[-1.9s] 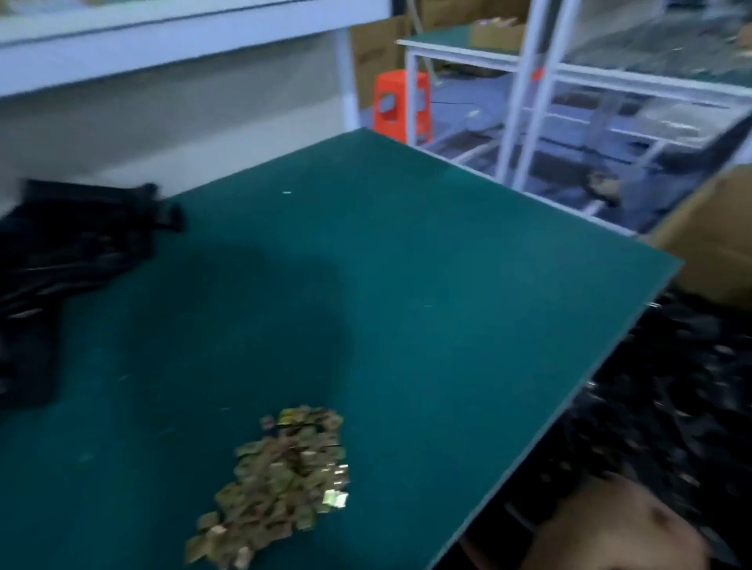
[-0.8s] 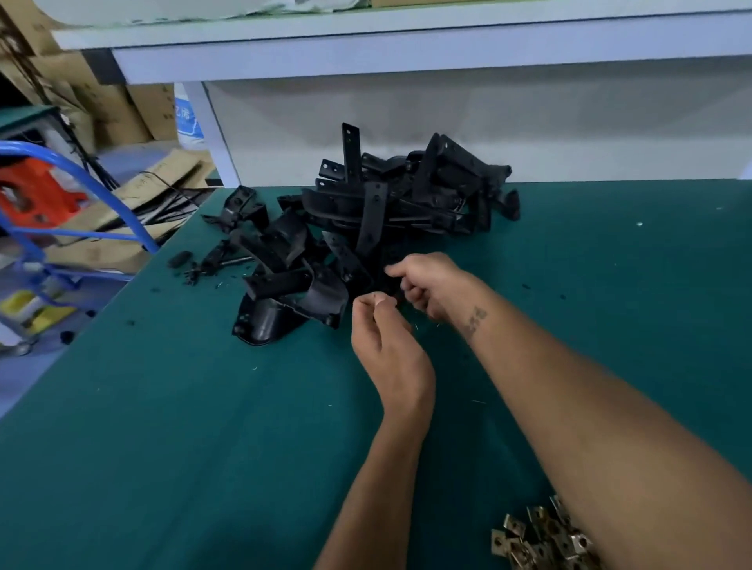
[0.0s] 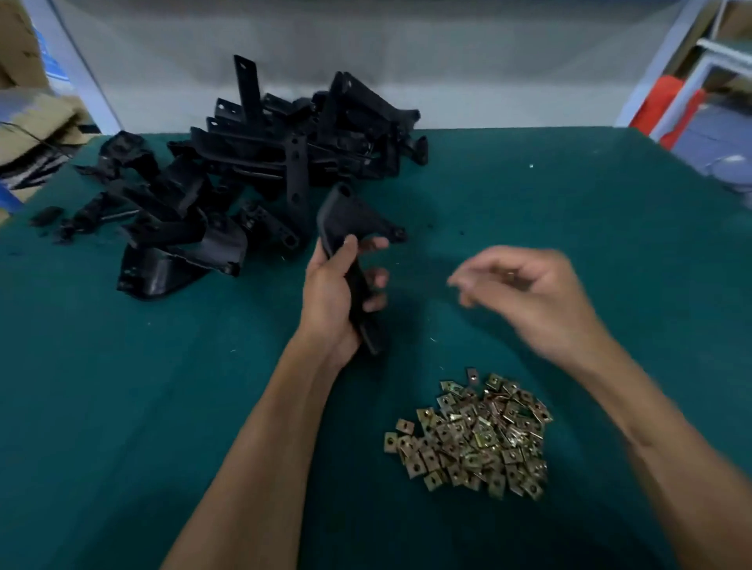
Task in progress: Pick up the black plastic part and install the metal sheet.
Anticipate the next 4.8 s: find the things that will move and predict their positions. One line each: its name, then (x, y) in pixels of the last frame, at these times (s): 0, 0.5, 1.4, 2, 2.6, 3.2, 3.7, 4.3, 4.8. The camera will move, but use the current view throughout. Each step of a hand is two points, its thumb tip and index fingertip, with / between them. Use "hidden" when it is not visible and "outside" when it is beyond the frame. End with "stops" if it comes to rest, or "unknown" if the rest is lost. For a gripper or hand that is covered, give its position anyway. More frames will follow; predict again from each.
black L-shaped plastic part: (350, 253) (398, 288) (369, 270) (382, 291) (383, 290) (381, 282) (381, 281) stops
small brass metal sheet clip: (472, 376) (472, 376) (467, 253) (455, 269) (453, 271) (451, 273) (448, 270) stops
left hand: (353, 237)/(359, 231) (408, 263)/(419, 273) (389, 246)/(375, 265) (409, 269)/(418, 277) (417, 271)/(425, 285) (412, 267)/(421, 280) (409, 267)/(416, 278) stops
right hand: (455, 280)/(454, 290) (475, 391)/(470, 368) (475, 258)/(468, 247) (463, 274)/(462, 256) (465, 268)/(463, 256) (460, 278)/(465, 263) (457, 273)/(462, 267) (454, 267)/(464, 278) (467, 254)/(453, 276)

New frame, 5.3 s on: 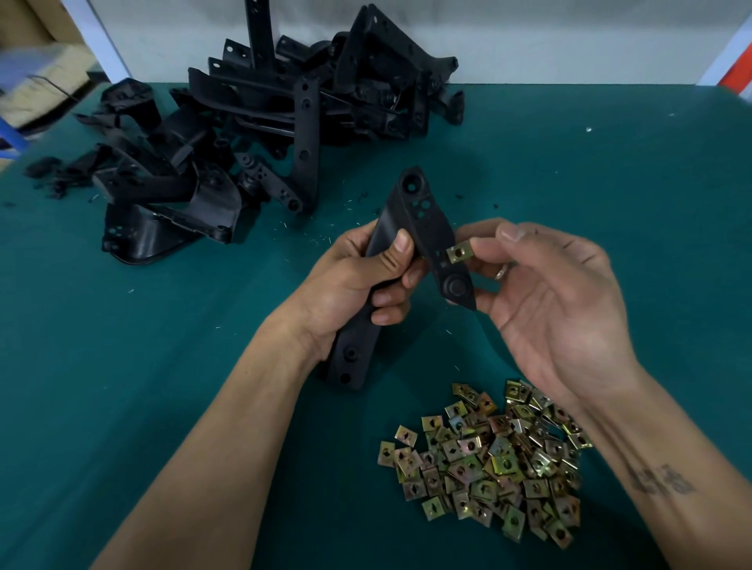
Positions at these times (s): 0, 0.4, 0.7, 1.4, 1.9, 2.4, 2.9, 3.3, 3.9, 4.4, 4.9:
black L-shaped plastic part: (385, 249) (383, 248) (390, 251) (394, 256) (393, 254) (389, 250) (391, 256) (402, 268) (416, 270) (412, 266) (418, 270)
small brass metal sheet clip: (459, 251) (444, 253) (453, 249) (459, 260) (459, 258) (455, 251) (456, 263) (465, 290) (475, 300) (473, 290) (479, 293)
small brass metal sheet clip: hidden hidden hidden (461, 382) (467, 354) (457, 339) (514, 264) (504, 226) (505, 221) (476, 232) (479, 235)
left hand: (415, 241)/(427, 258) (414, 239)/(421, 258) (418, 238)/(425, 239) (424, 246)/(424, 255) (422, 243)/(429, 242) (419, 239)/(422, 239) (421, 246)/(418, 257) (437, 271)/(423, 283) (446, 278)/(452, 290) (443, 267)/(440, 284) (446, 268)/(449, 280)
right hand: (492, 238)/(470, 263) (497, 229)/(458, 260) (475, 351)/(482, 350) (470, 397)/(451, 382) (477, 371)/(451, 368) (469, 346)/(430, 340) (504, 263)/(496, 264) (506, 229)/(498, 221) (498, 240)/(499, 217) (489, 233)/(477, 212) (492, 231)/(490, 238)

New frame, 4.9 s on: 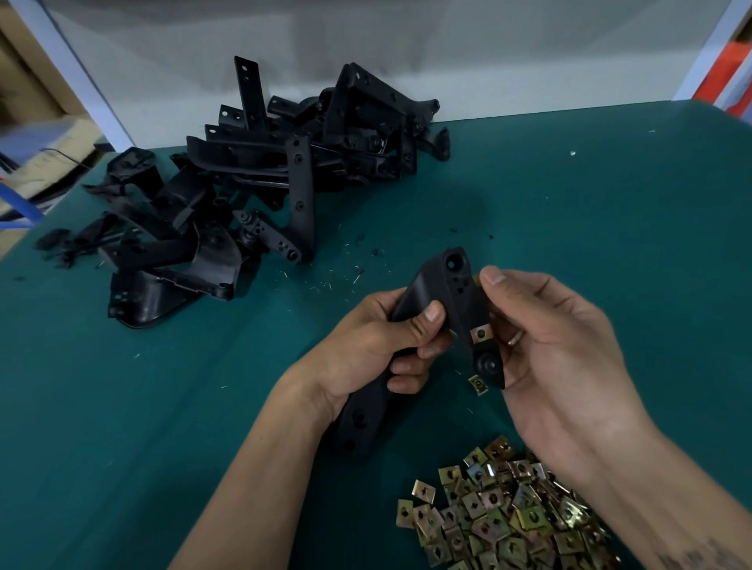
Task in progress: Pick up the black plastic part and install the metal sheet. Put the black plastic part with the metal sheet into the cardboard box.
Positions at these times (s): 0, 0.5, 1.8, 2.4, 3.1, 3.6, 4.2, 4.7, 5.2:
black L-shaped plastic part: (417, 315) (416, 314) (411, 314) (415, 313) (356, 311) outside hidden hidden hidden
left hand: (445, 311)/(450, 323) (447, 313)/(449, 332) (444, 314)/(439, 333) (445, 313)/(441, 337) (321, 244)/(383, 261) outside outside unknown
right hand: (485, 274)/(484, 280) (488, 281)/(474, 275) (439, 308)/(461, 317) (438, 314)/(474, 321) (400, 310)/(421, 329) outside outside unknown

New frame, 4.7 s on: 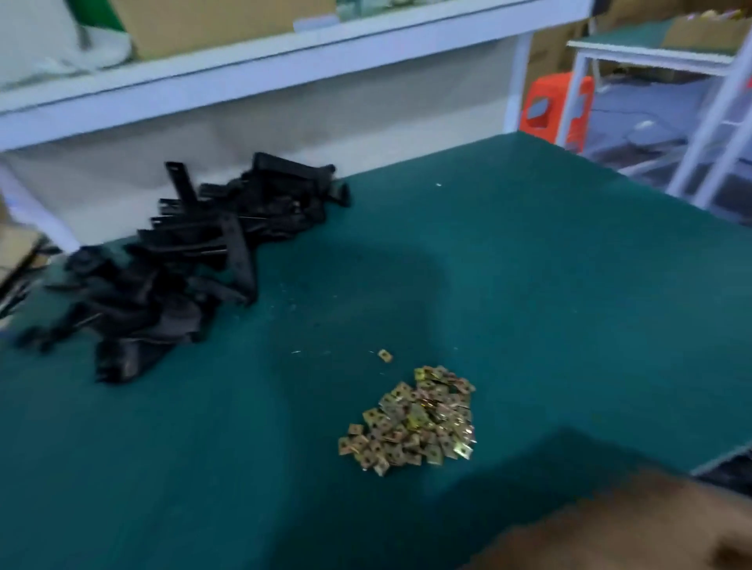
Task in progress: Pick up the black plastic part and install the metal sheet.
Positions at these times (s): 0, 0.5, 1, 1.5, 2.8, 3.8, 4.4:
black L-shaped plastic part: (239, 259) (239, 259) (210, 254) (243, 287) (297, 311) (293, 312) (291, 313)
small brass metal sheet clip: (385, 355) (385, 355) (385, 355) (385, 355) (375, 350) (344, 279) (332, 283)

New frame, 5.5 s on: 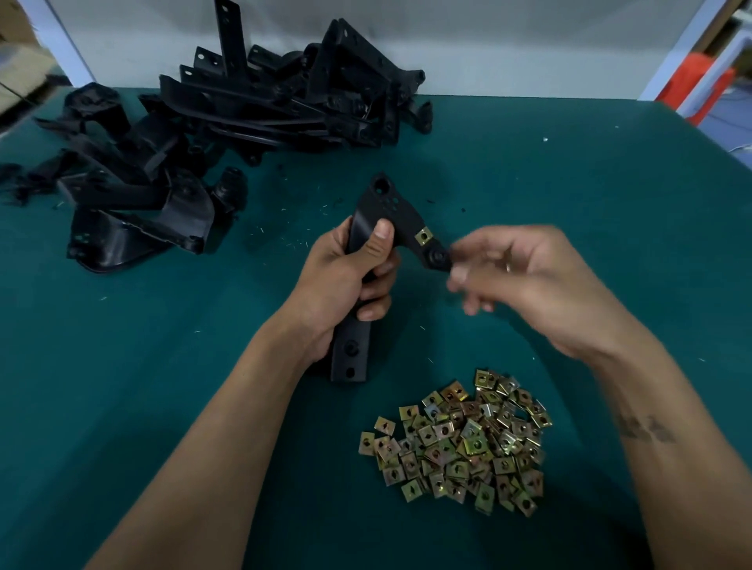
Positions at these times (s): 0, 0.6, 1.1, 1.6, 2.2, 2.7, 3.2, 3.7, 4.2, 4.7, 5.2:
black L-shaped plastic part: (364, 256) (373, 260) (373, 259) (371, 260) (371, 267) (393, 288) (395, 285) (398, 280) (404, 286) (398, 283) (389, 276)
small brass metal sheet clip: (423, 236) (433, 246) (431, 247) (431, 248) (433, 248) (461, 295) (463, 289) (460, 287) (468, 297) (461, 289) (453, 277)
small brass metal sheet clip: hidden hidden (484, 386) (459, 339) (443, 318) (464, 234) (464, 238) (457, 237) (469, 245) (454, 240) (442, 229)
left hand: (392, 223)/(374, 252) (402, 231)/(382, 259) (401, 231)/(383, 258) (399, 232)/(388, 248) (402, 237)/(389, 259) (430, 252)/(431, 275) (432, 245)/(426, 288) (430, 240)/(430, 283) (441, 249)/(424, 289) (430, 241)/(429, 284) (417, 234)/(427, 267)
right hand: (453, 274)/(443, 270) (478, 381)/(488, 383) (480, 387)/(458, 366) (457, 342)/(445, 328) (447, 319)/(454, 318) (460, 247)/(471, 231) (465, 240)/(475, 231) (459, 243)/(469, 234) (468, 252)/(484, 249) (463, 246)/(468, 242) (455, 236)/(451, 245)

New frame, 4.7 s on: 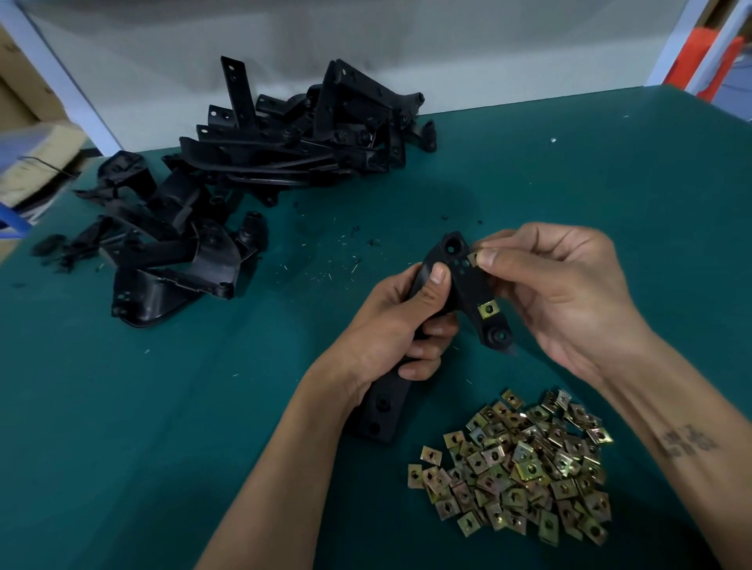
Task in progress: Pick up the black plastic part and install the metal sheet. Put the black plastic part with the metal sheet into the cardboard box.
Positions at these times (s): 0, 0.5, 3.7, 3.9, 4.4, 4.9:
black L-shaped plastic part: (277, 166) (277, 166) (277, 166) (277, 166) (248, 130) (224, 186)
small brass metal sheet clip: (475, 260) (460, 251) hidden hidden hidden hidden
left hand: (450, 264)/(453, 305) (436, 258)/(450, 289) (343, 281)/(362, 276) (361, 273)/(383, 269) (342, 262)/(358, 276) (279, 206)/(330, 203)
right hand: (484, 265)/(489, 261) (475, 256)/(472, 265) (426, 249)/(412, 246) (351, 168)/(347, 148) (335, 123)/(331, 134) (385, 172)/(410, 208)

